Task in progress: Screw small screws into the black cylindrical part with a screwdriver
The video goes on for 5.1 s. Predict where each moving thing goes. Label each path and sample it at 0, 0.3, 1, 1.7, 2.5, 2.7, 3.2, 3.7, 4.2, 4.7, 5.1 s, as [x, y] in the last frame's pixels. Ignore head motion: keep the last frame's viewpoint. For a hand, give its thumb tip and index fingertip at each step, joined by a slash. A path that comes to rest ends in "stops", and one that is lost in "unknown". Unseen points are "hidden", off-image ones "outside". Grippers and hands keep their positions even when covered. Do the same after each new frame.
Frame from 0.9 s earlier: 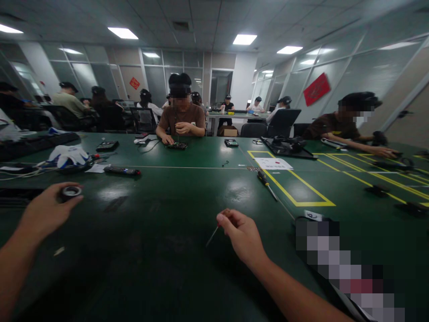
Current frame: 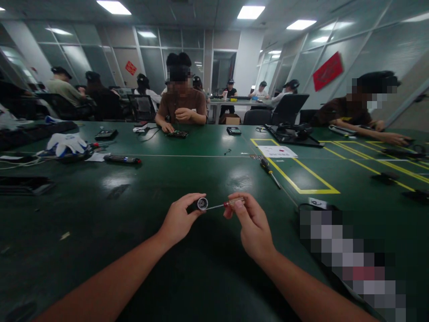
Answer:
right hand: [236, 199]/[229, 199] [234, 199]/[229, 195] [226, 206]/[215, 208] [233, 193]/[228, 195] [229, 199]/[224, 196] [227, 204]/[221, 198] [231, 200]/[226, 195] [223, 212]/[217, 208] [230, 201]/[227, 201] [231, 200]/[229, 197] [223, 209]/[218, 203]

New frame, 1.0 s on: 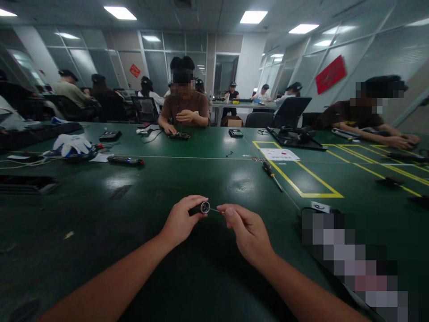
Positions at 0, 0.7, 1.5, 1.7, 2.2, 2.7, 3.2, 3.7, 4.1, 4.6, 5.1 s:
small red-handled screwdriver: [223, 212] [228, 202] [224, 204] [222, 205] [225, 203] [221, 210] [224, 206] [226, 204] [222, 207] [224, 209] [224, 204]
right hand: [227, 209]/[217, 210] [234, 196]/[230, 198] [231, 202]/[226, 199] [229, 207]/[223, 201] [232, 203]/[227, 198] [224, 214]/[219, 211] [231, 204]/[229, 204] [232, 203]/[230, 200] [224, 212]/[220, 206] [229, 204]/[230, 200] [230, 201]/[225, 199]

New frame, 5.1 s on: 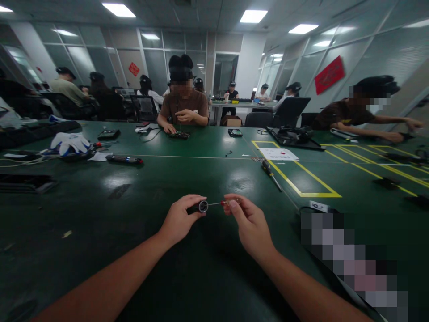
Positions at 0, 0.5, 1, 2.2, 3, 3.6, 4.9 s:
right hand: [230, 200]/[224, 198] [240, 190]/[233, 195] [231, 201]/[225, 197] [237, 191]/[233, 197] [230, 203]/[225, 200] [232, 202]/[228, 198] [237, 191]/[232, 197]

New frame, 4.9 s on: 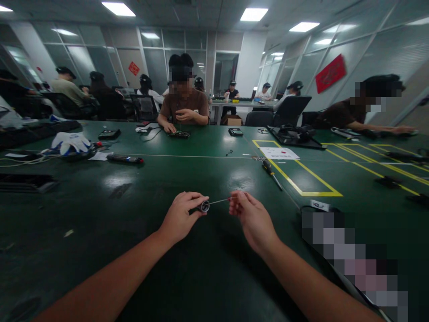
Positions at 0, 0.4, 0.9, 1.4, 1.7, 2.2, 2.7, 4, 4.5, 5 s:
small red-handled screwdriver: [229, 199] [231, 199] [226, 204] [223, 205] [225, 203] [221, 207] stops
right hand: [238, 190]/[233, 196] [242, 190]/[235, 193] [231, 202]/[226, 199] [229, 205]/[223, 202] [232, 203]/[226, 199] [227, 208]/[221, 204] [228, 208]/[222, 205] [227, 205]/[222, 204] [226, 204]/[225, 201] [225, 206]/[220, 203]

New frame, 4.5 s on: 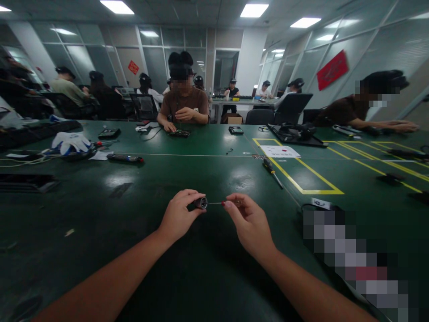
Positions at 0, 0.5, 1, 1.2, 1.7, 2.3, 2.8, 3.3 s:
small red-handled screwdriver: [224, 203] [222, 204] [228, 199] [226, 201] [227, 200] [226, 203] [228, 201] [231, 199]
right hand: [226, 203]/[225, 200] [224, 204]/[219, 201] [233, 198]/[230, 196] [231, 201]/[227, 198] [231, 201]/[228, 198] [230, 201]/[227, 200] [232, 198]/[229, 199] [236, 196]/[233, 196]

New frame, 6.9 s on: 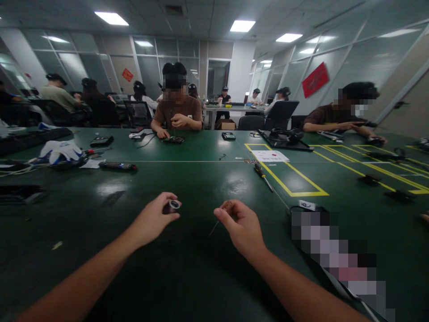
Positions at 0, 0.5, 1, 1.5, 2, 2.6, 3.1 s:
small red-handled screwdriver: [220, 219] [228, 213] [224, 211] [223, 210] [220, 211] [218, 213] [217, 216]
black cylindrical part with silver rim: [172, 207] [202, 220] [201, 216] stops
left hand: [177, 214]/[177, 200] [207, 228]/[209, 210] [205, 222]/[208, 208] [206, 223]/[208, 209] [203, 222]/[207, 208] stops
right hand: [215, 209]/[222, 218] [234, 201]/[228, 206] [230, 207]/[226, 205] [228, 209]/[223, 206] [224, 211]/[219, 207] [222, 212]/[217, 209] [224, 209]/[215, 217]

